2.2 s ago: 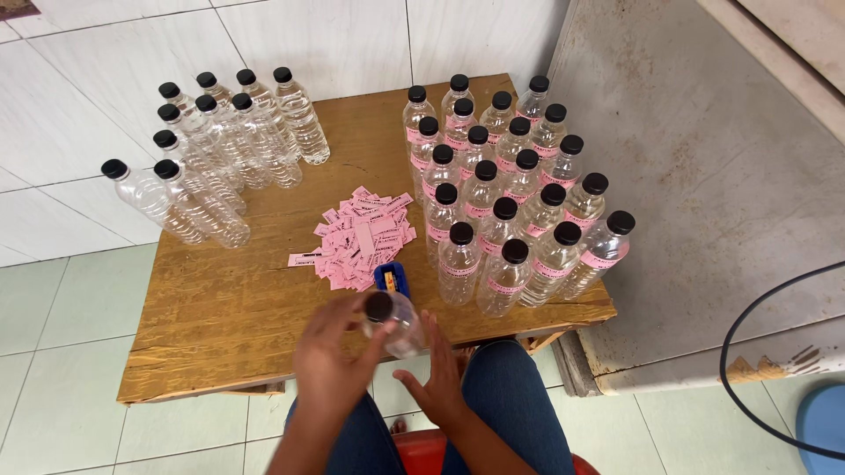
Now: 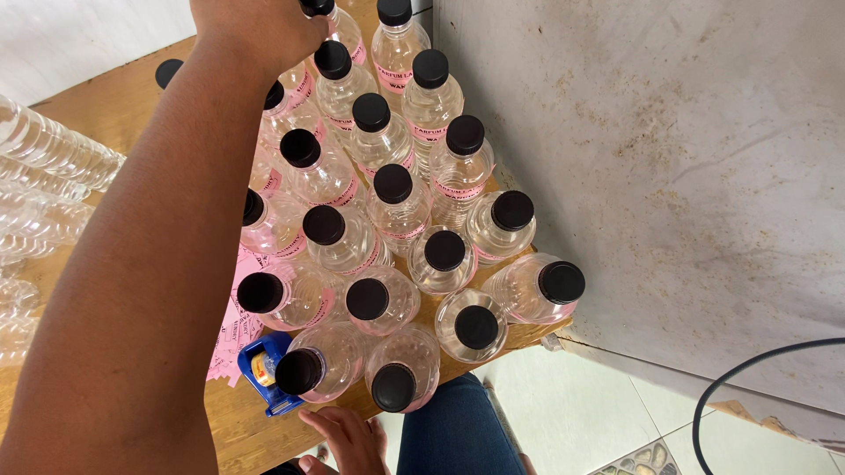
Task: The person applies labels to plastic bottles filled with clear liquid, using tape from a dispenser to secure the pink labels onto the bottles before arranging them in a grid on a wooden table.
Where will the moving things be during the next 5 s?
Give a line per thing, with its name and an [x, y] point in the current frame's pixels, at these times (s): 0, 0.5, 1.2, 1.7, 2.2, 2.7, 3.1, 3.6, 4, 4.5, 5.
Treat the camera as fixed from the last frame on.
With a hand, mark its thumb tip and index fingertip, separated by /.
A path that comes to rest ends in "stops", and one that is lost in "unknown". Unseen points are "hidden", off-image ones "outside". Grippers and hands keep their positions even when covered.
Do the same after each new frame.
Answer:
strip of clear tape: hidden hidden hidden hidden hidden [281, 395] [274, 412] [274, 428] [270, 443] [276, 464] [281, 469]
right hand: [302, 454]/[304, 414] [302, 454]/[304, 412] [308, 466]/[305, 426] [285, 427]/[298, 386] [279, 374]/[288, 376] [277, 399]/[283, 400] [277, 426]/[287, 424] [285, 449]/[290, 450] [287, 473]/[289, 468] outside outside

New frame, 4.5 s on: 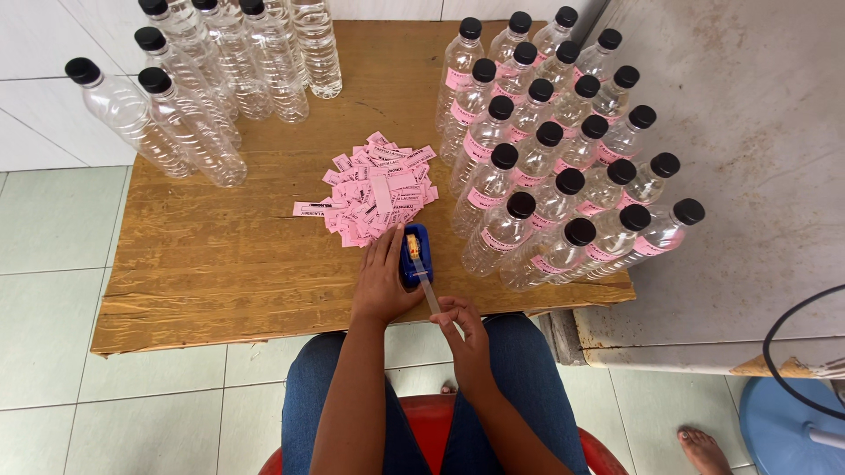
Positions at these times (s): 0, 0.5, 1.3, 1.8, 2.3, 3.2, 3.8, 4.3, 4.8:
strip of clear tape: [429, 293] [431, 298] [432, 301] [437, 304] [441, 310] [434, 325] [432, 325] [424, 331] [402, 352]
left hand: [425, 283]/[401, 226] [426, 284]/[400, 226] [426, 283]/[402, 226] [426, 282]/[402, 226] [427, 282]/[403, 226] [426, 285]/[425, 288] [425, 281]/[429, 286] [412, 294]/[410, 278] [403, 347]/[381, 298]
right hand: [443, 317]/[430, 320] [446, 324]/[435, 328] [453, 340]/[441, 344] [460, 345]/[448, 353] [464, 350]/[452, 360] [447, 363]/[436, 368] [443, 365]/[433, 370] [440, 371]/[432, 366] [421, 390]/[414, 383]

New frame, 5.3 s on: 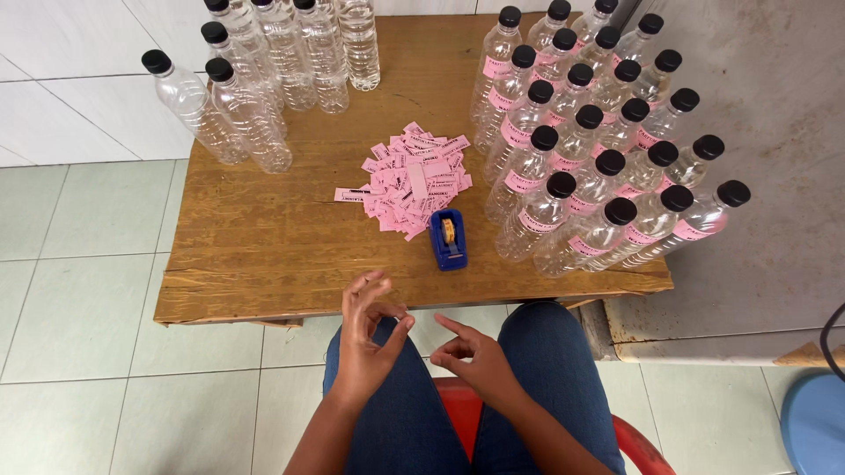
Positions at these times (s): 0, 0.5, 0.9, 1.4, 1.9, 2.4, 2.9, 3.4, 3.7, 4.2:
pink paper label: hidden hidden hidden hidden hidden hidden [419, 191] [411, 208] [449, 282] [495, 317]
strip of clear tape: [412, 330] [383, 303] [401, 303] [421, 303] [416, 303] [418, 305] [415, 304] [411, 302] [451, 333] hidden
left hand: [408, 319]/[390, 286] [393, 303]/[385, 286] [415, 316]/[419, 298] [418, 320]/[423, 298] [416, 316]/[405, 287] [415, 319]/[405, 287] [413, 318]/[400, 283] [407, 312]/[387, 274] [438, 335]/[426, 291] [483, 349]/[496, 299]
right hand: [432, 358]/[435, 316] [431, 210]/[429, 199] [409, 180]/[425, 172] [444, 169]/[425, 152] [426, 191]/[417, 194] [415, 182]/[414, 186] [421, 179]/[414, 182] [425, 206]/[418, 202] [458, 279]/[453, 278] [503, 319]/[496, 310]

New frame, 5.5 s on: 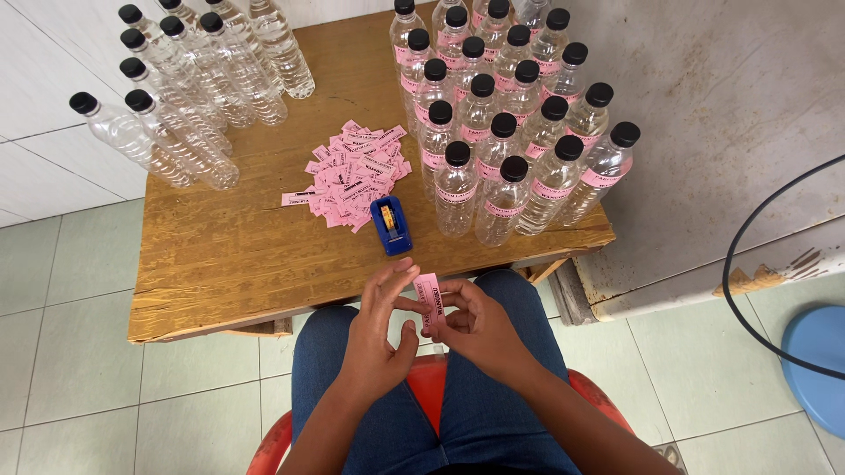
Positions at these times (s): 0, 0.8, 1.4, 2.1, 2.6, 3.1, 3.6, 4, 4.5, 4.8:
pink paper label: [429, 303] [426, 301] [421, 310] [418, 320] [411, 316] [388, 308] [388, 312] [436, 334] [438, 318] [437, 319]
strip of clear tape: [430, 314] [426, 303] [419, 307] [414, 308] [406, 308] [384, 305] [387, 311] [436, 337] [441, 309] [437, 314]
left hand: [403, 325]/[418, 273] [397, 332]/[424, 278] [393, 331]/[404, 280] [411, 305]/[403, 265] [405, 302]/[385, 266] [376, 297]/[317, 243] [382, 302]/[324, 242] [434, 328]/[395, 262] [431, 335]/[397, 275] [429, 344]/[405, 284]
right hand: [427, 328]/[431, 295] [428, 326]/[429, 278] [422, 337]/[424, 290] [419, 348]/[415, 303] [418, 346]/[417, 314] [411, 342]/[408, 319] [435, 312]/[426, 284] [433, 313]/[432, 318] [447, 297]/[446, 302] [444, 299]/[443, 305]

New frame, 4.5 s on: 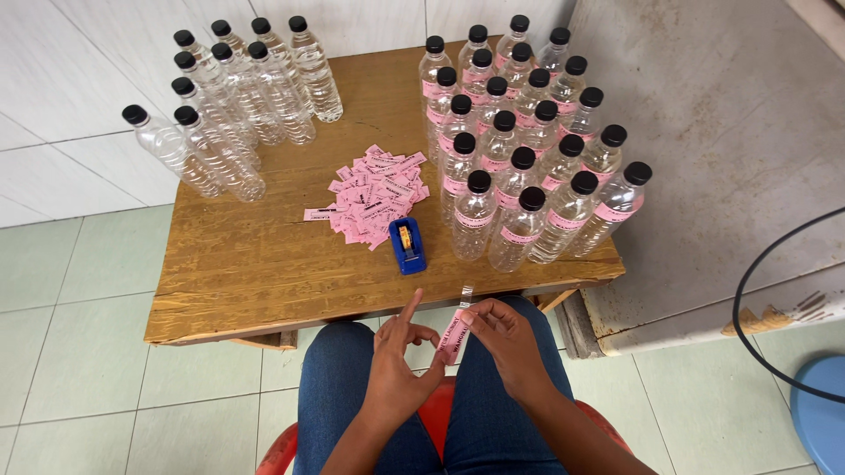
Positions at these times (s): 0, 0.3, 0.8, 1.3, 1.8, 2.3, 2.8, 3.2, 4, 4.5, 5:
clear plastic bottle with black cap: [224, 160] [224, 160] [224, 160] [225, 156] [261, 192] [367, 265] [370, 260] stops
pink paper label: [454, 335] [452, 337] [441, 346] [439, 348] [437, 342] [441, 345] [450, 336] [452, 333] [461, 326] [453, 323] [418, 324]
strip of clear tape: [457, 327] [453, 332] [444, 341] [441, 345] [439, 341] [442, 347] [448, 339] [451, 336] [462, 325] [454, 322] [414, 325]
left hand: [446, 352]/[417, 291] [443, 361]/[424, 301] [324, 272]/[313, 246] [210, 123]/[174, 95] [237, 166]/[224, 141] [340, 249]/[357, 218] [345, 246]/[372, 221] [349, 247]/[375, 207] [457, 343]/[457, 336] [425, 345]/[425, 340] [371, 331]/[367, 328]
right hand: [464, 316]/[462, 320] [460, 318]/[458, 323] [456, 323]/[456, 327] [451, 331]/[450, 335] [448, 324]/[446, 327] [456, 326]/[454, 326] [466, 318]/[463, 317] [468, 315]/[466, 313] [480, 307]/[475, 307] [481, 304]/[476, 307] [455, 324]/[451, 321]

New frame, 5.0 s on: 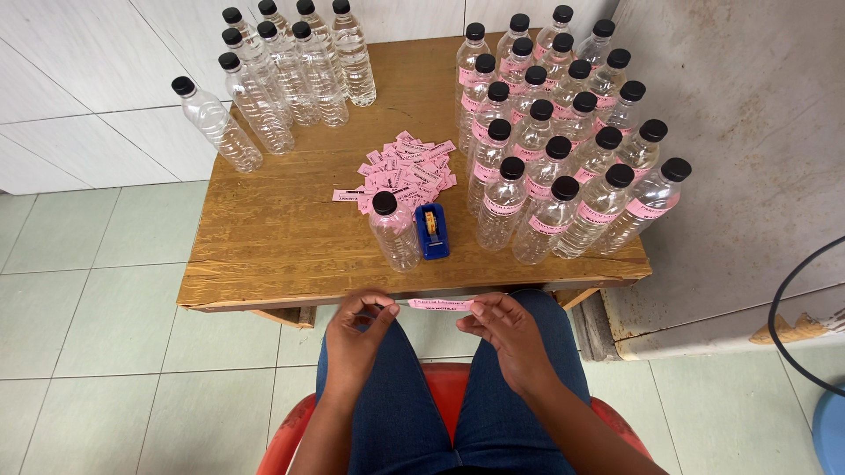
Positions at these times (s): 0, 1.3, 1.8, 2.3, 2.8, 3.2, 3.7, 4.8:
pink paper label: [441, 305] [393, 246] stops
strip of clear tape: [437, 305] [392, 245] stops
left hand: [395, 307]/[392, 304] [353, 239]/[363, 212] [354, 231]/[360, 215] [359, 229]/[361, 215] [360, 227]/[364, 212] [362, 229]/[355, 207] [362, 228]/[338, 217] [409, 243]/[364, 212]
right hand: [477, 308]/[473, 305] [421, 248]/[419, 251] [425, 248]/[424, 250] [428, 244]/[425, 245] [426, 238]/[422, 239] [424, 236]/[419, 235] stops

